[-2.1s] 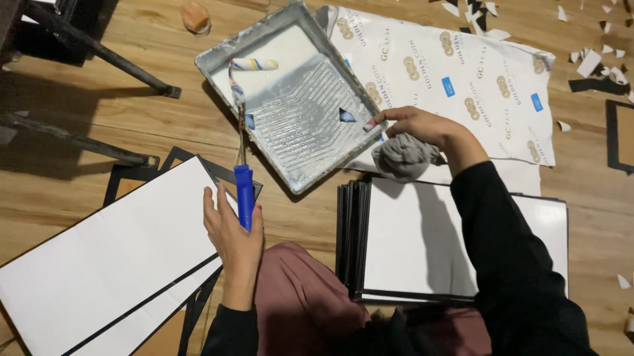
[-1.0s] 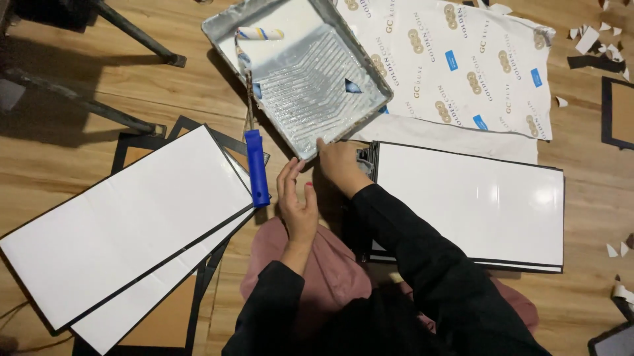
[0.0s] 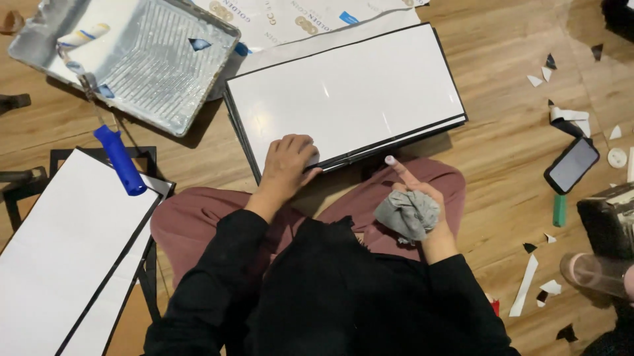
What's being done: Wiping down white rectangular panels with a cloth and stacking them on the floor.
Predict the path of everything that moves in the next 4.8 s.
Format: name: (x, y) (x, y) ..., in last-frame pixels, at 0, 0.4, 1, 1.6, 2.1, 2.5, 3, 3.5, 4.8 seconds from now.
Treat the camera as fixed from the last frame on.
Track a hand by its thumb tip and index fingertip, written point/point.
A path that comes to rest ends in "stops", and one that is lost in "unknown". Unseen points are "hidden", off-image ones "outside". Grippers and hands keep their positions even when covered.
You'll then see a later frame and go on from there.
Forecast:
grey cloth: (407, 214) (392, 219) (353, 204) (346, 199) (347, 209) (363, 209) (338, 211) (358, 193) (345, 215)
left hand: (319, 170)/(313, 154) (330, 153)/(328, 146) (329, 152)/(325, 148) (328, 153)/(325, 148) (317, 130)/(317, 125) (259, 130)/(265, 122) (259, 134)/(263, 124) (260, 134)/(263, 125) (243, 134)/(258, 128)
right hand: (407, 186)/(387, 157) (393, 193)/(370, 166) (355, 186)/(350, 152) (351, 179)/(358, 145) (329, 193)/(321, 166) (333, 190)/(329, 154) (303, 202)/(283, 173) (379, 170)/(374, 138) (308, 202)/(291, 172)

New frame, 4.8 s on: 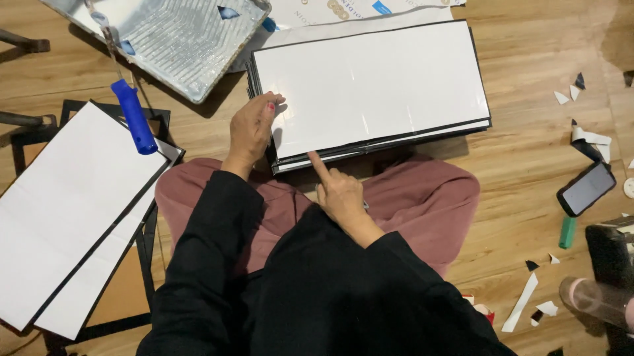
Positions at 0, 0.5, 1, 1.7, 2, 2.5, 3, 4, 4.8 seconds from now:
grey cloth: (357, 203) (369, 188) (399, 183) (395, 116) (412, 150) (354, 79) (366, 173) (333, 155) (304, 107)
left hand: (267, 105)/(282, 102) (270, 107)/(285, 102) (283, 114)/(285, 103) (293, 122)/(261, 83) (291, 123)/(259, 83) (286, 120)/(256, 80) (284, 122)/(257, 85) (271, 113)/(251, 82) (269, 117)/(252, 87)
right hand: (320, 185)/(308, 152) (393, 168)/(395, 132) (429, 149)/(427, 138) (391, 118)/(391, 92) (415, 148)/(411, 122) (341, 99)/(338, 67) (368, 177)/(352, 159) (322, 167)/(311, 143) (293, 124)/(288, 92)

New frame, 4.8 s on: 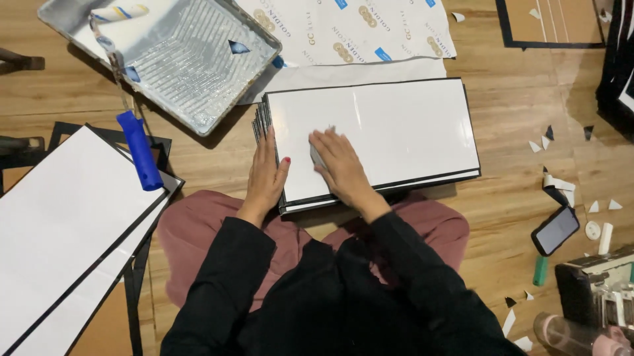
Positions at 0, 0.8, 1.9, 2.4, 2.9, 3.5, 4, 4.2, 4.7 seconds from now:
grey cloth: (323, 152) (358, 209) (365, 123) (358, 101) (351, 106) (367, 220) (366, 100) (351, 103) (386, 198)
left hand: (286, 159)/(270, 129) (280, 155)/(262, 130) (273, 141)/(260, 126) (270, 139)/(259, 124) (267, 137)/(258, 122) (265, 150)/(253, 134) (333, 153)/(316, 122) (334, 151)/(317, 120) (330, 158)/(316, 128)
right hand: (312, 168)/(308, 137) (350, 207)/(360, 172) (352, 133)/(367, 104) (347, 110)/(359, 82) (342, 119)/(343, 90) (367, 225)/(353, 212) (354, 107)/(357, 91) (346, 109)/(344, 86) (380, 209)/(375, 186)

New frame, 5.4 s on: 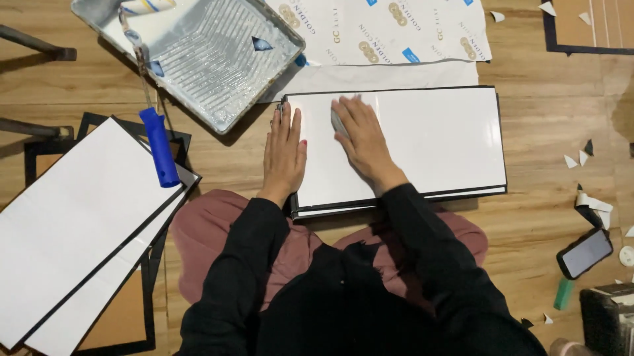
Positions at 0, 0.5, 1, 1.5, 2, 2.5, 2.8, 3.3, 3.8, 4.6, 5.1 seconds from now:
grey cloth: (344, 121) (359, 230) (342, 124) (317, 208) (409, 163) (413, 192) (467, 216) (450, 129) (453, 214) (480, 122) (490, 170)
left hand: (303, 143)/(298, 112) (300, 148)/(287, 119) (283, 143)/(277, 119) (282, 147)/(273, 124) (376, 149)/(378, 118) (388, 154)/(380, 122) (396, 155)/(382, 118) (418, 151)/(403, 116) (422, 151)/(404, 118) (412, 142)/(396, 112) (396, 157)/(383, 124)
right hand: (333, 136)/(332, 105) (353, 241)/(345, 217) (308, 117)/(318, 85) (291, 216)/(291, 182) (414, 144)/(408, 126) (403, 197)/(409, 174) (462, 210)/(478, 185) (422, 125)/(433, 99) (456, 211)/(461, 187) (475, 118)/(489, 98) (483, 168)/(504, 150)

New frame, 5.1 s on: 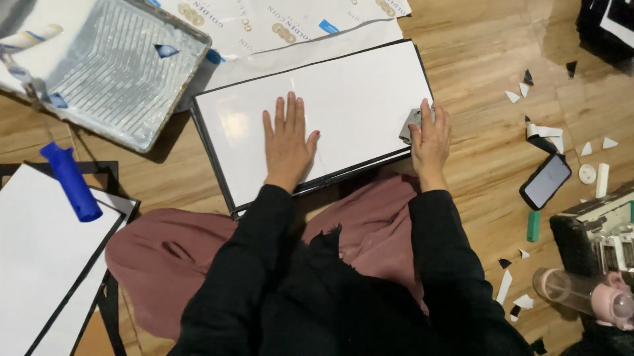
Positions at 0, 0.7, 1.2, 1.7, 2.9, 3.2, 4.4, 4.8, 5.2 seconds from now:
grey cloth: (415, 127) (263, 203) (271, 225) (300, 195) (329, 183) (318, 171) (252, 125) (272, 202) (297, 177)
left hand: (315, 134)/(295, 103) (227, 161)/(215, 133) (227, 161)/(196, 139) (232, 161)/(203, 140) (235, 159)/(204, 144) (235, 158)/(203, 144) (222, 157)/(188, 143) (214, 160)/(185, 148) (211, 157)/(192, 145)
right hand: (408, 126)/(423, 104) (233, 211)/(229, 180) (262, 233)/(266, 203) (297, 202)/(298, 194) (320, 184)/(327, 164) (313, 174)/(317, 168) (247, 136)/(240, 102) (272, 213)/(260, 183) (287, 186)/(284, 143)

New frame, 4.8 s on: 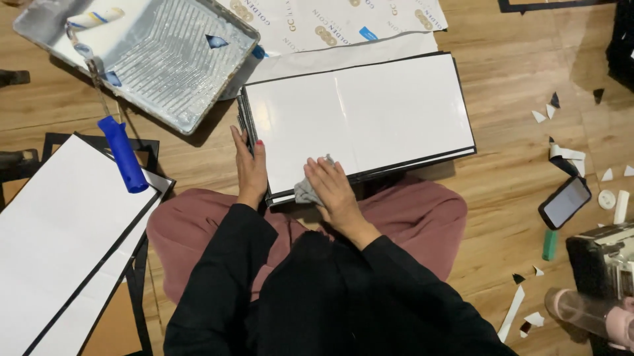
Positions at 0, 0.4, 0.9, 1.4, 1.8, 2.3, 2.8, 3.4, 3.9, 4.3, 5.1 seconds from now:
grey cloth: (313, 187) (348, 163) (256, 93) (294, 206) (410, 142) (378, 74) (405, 168) (390, 120) (386, 84) (403, 166) (401, 85)
left hand: (258, 142)/(231, 127) (257, 138)/(237, 125) (251, 136)/(237, 119) (251, 136)/(230, 119) (369, 135)/(361, 104) (364, 131)/(354, 97) (365, 133)/(353, 105) (367, 132)/(358, 104) (365, 133)/(358, 101) (364, 133)/(356, 104) (371, 133)/(356, 100)
right hand: (311, 198)/(305, 167) (341, 170)/(338, 130) (246, 105)/(242, 74) (297, 220)/(283, 195) (414, 137)/(407, 111) (365, 87)/(369, 57) (398, 179)/(394, 155) (376, 118)/(384, 90) (373, 83)/(376, 57) (397, 172)/(397, 148) (392, 58)/(400, 40)

